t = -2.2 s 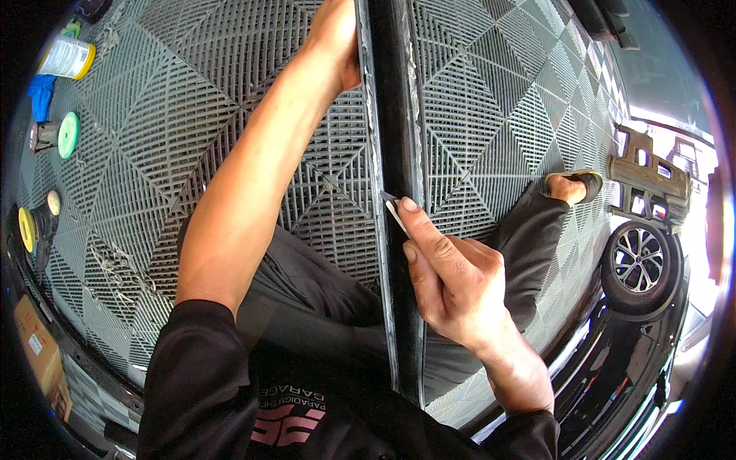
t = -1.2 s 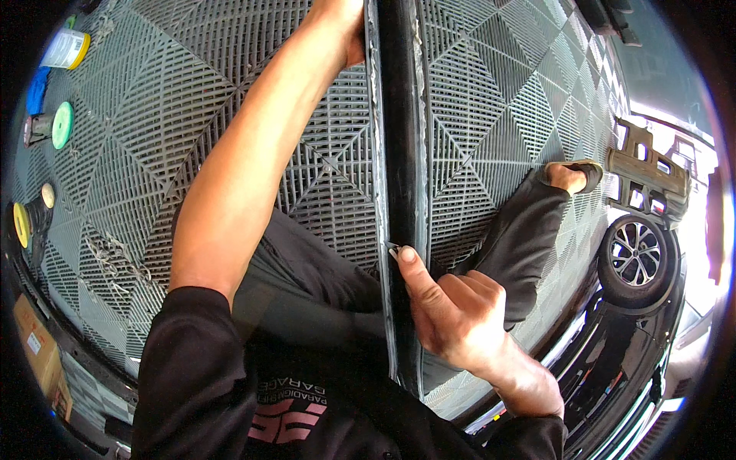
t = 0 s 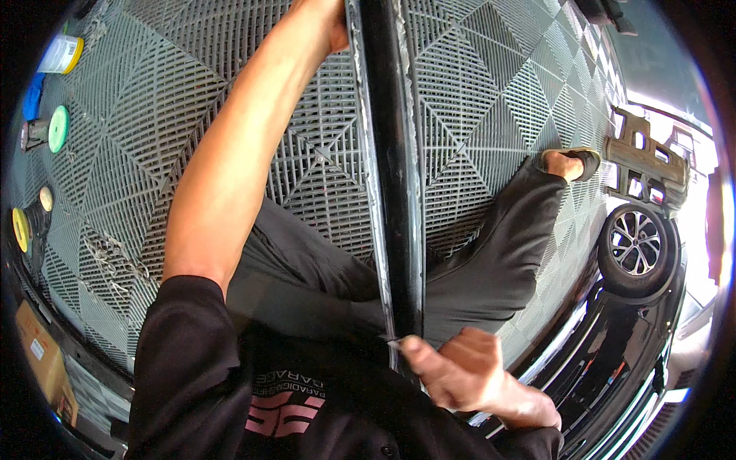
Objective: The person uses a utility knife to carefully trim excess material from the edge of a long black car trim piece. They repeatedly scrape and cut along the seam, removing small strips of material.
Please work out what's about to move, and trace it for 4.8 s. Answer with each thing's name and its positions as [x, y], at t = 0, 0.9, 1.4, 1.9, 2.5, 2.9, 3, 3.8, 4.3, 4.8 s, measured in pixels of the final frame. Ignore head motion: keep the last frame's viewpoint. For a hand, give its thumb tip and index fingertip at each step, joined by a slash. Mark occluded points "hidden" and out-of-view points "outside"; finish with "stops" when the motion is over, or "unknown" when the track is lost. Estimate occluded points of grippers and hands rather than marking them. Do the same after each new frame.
long black car trim piece: [393, 155] [392, 140] [392, 150] [388, 151] [392, 148] [391, 153] [390, 155] [393, 157] [393, 152] [389, 152]
silver utility knife: [397, 345] [393, 209] [390, 253] [429, 258] [393, 216] [391, 237] [389, 243] [394, 292] [405, 235] [390, 241]
right hand: [425, 360]/[410, 332] [417, 241]/[402, 193] [417, 298]/[392, 252] [442, 288]/[437, 241] [419, 246]/[404, 199] [421, 275]/[399, 228] [423, 283]/[399, 237] [428, 327]/[404, 290] [429, 266]/[415, 222] [421, 274]/[401, 230]

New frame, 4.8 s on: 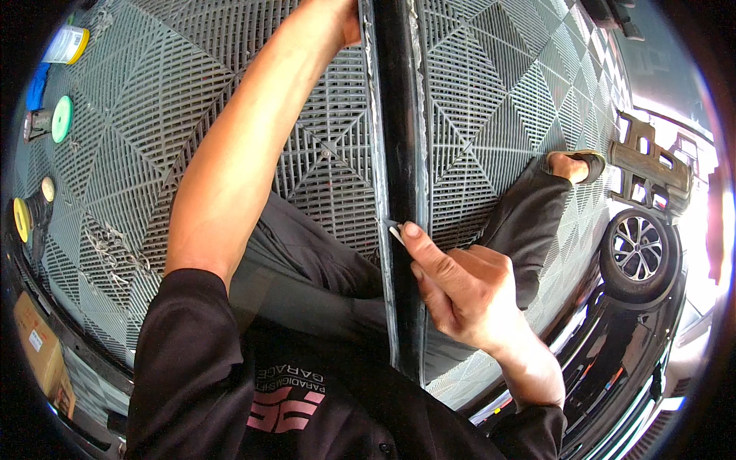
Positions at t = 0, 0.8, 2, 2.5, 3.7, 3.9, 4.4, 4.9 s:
long black car trim piece: [401, 149] [377, 132] [364, 121] [365, 123] [363, 111] [360, 103] stops
silver utility knife: [399, 237] [495, 225] [432, 215] stops
left hand: outside outside [342, 161]/[332, 159] [360, 189]/[343, 186] [302, 115]/[299, 129] [338, 92]/[330, 108] [344, 97]/[329, 107] outside
right hand: [428, 271]/[411, 226] [439, 248]/[464, 246] [381, 243]/[415, 240] [381, 245]/[414, 242] [383, 243]/[402, 230] stops

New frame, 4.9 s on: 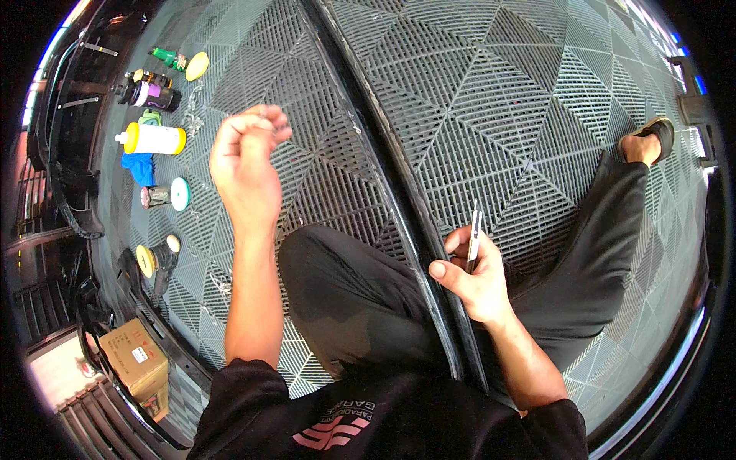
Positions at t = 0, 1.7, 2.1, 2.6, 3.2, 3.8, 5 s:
long black car trim piece: [385, 159] [386, 161] [391, 163] [392, 167] [392, 163] [392, 170] [401, 187]
left hand: [261, 121]/[269, 122] [275, 125]/[269, 129] [369, 204]/[374, 208] [398, 210]/[391, 217] [370, 227]/[369, 238] [412, 266]/[408, 271] [237, 198]/[216, 185]

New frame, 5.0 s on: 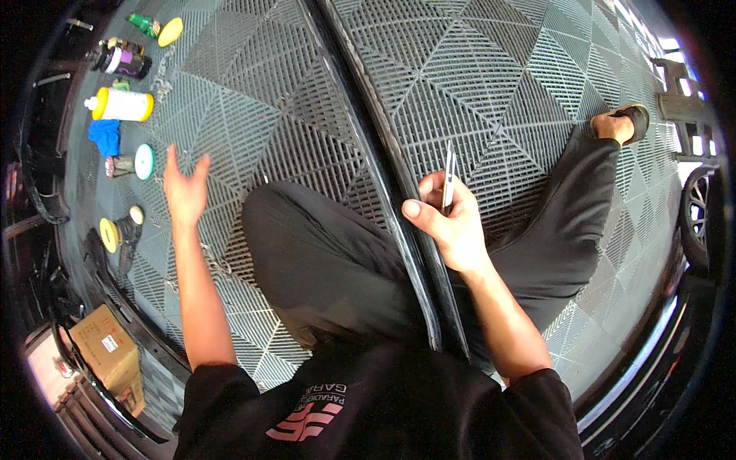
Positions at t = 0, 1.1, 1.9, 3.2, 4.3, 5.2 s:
long black car trim piece: [376, 132] [422, 180] stops
silver utility knife: [449, 182] [446, 247] [430, 237] [431, 245] [439, 241] [433, 240]
left hand: [204, 155]/[184, 142] [335, 49]/[381, 62] stops
right hand: [404, 206]/[424, 200] [450, 263]/[444, 225] [454, 260]/[436, 231] [462, 269]/[432, 239] [448, 259]/[441, 231] [453, 263]/[439, 237]

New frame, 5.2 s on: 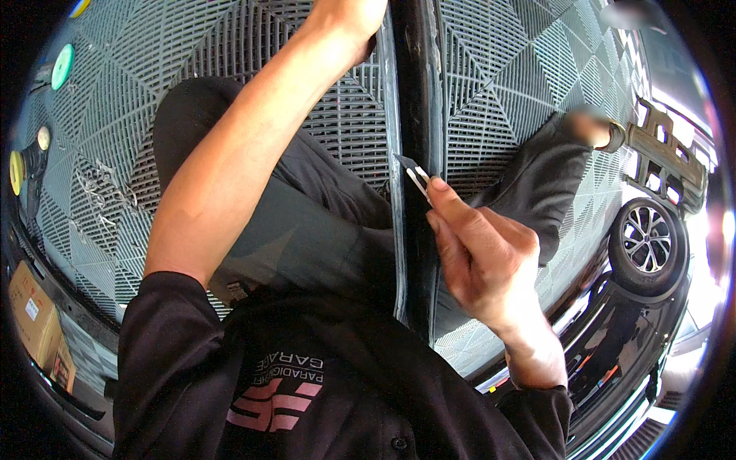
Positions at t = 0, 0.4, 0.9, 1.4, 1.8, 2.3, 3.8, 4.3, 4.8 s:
silver utility knife: [423, 186] [421, 191] [421, 191] [421, 198] [419, 213] [421, 237] [421, 195] [419, 219] [440, 236]
right hand: [442, 220]/[437, 184] [441, 226]/[436, 191] [439, 225]/[436, 192] [437, 232]/[433, 200] [436, 244]/[429, 214] [439, 264]/[434, 235] [443, 230]/[434, 195] [442, 252]/[431, 220] [448, 264]/[450, 231]

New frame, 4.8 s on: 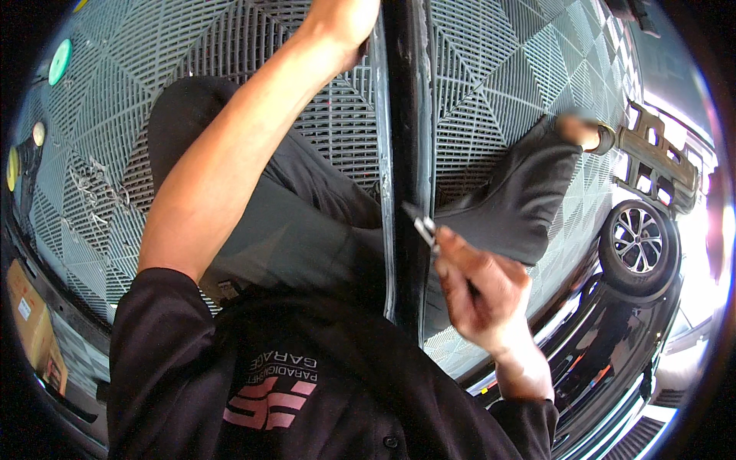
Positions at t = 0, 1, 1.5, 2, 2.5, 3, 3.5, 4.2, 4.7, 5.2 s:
long black car trim piece: [406, 109] [401, 109] [400, 110] [404, 110] [404, 110] [404, 110] [384, 0] outside [359, 23] [340, 7]
silver utility knife: [428, 233] [406, 212] [407, 251] [447, 243] [412, 255] [443, 181] [437, 169] [506, 55] outside outside
left hand: outside outside outside [308, 88]/[327, 67] [369, 221]/[364, 206] [107, 125]/[109, 136] [130, 118]/[97, 99] outside outside/[363, 17] outside
right hand: [436, 261]/[437, 228] [429, 247]/[418, 215] [430, 278]/[421, 252] [445, 267]/[459, 234] [421, 281]/[427, 245] [443, 212]/[440, 185] [384, 202]/[416, 183] [451, 80]/[467, 69] outside outside

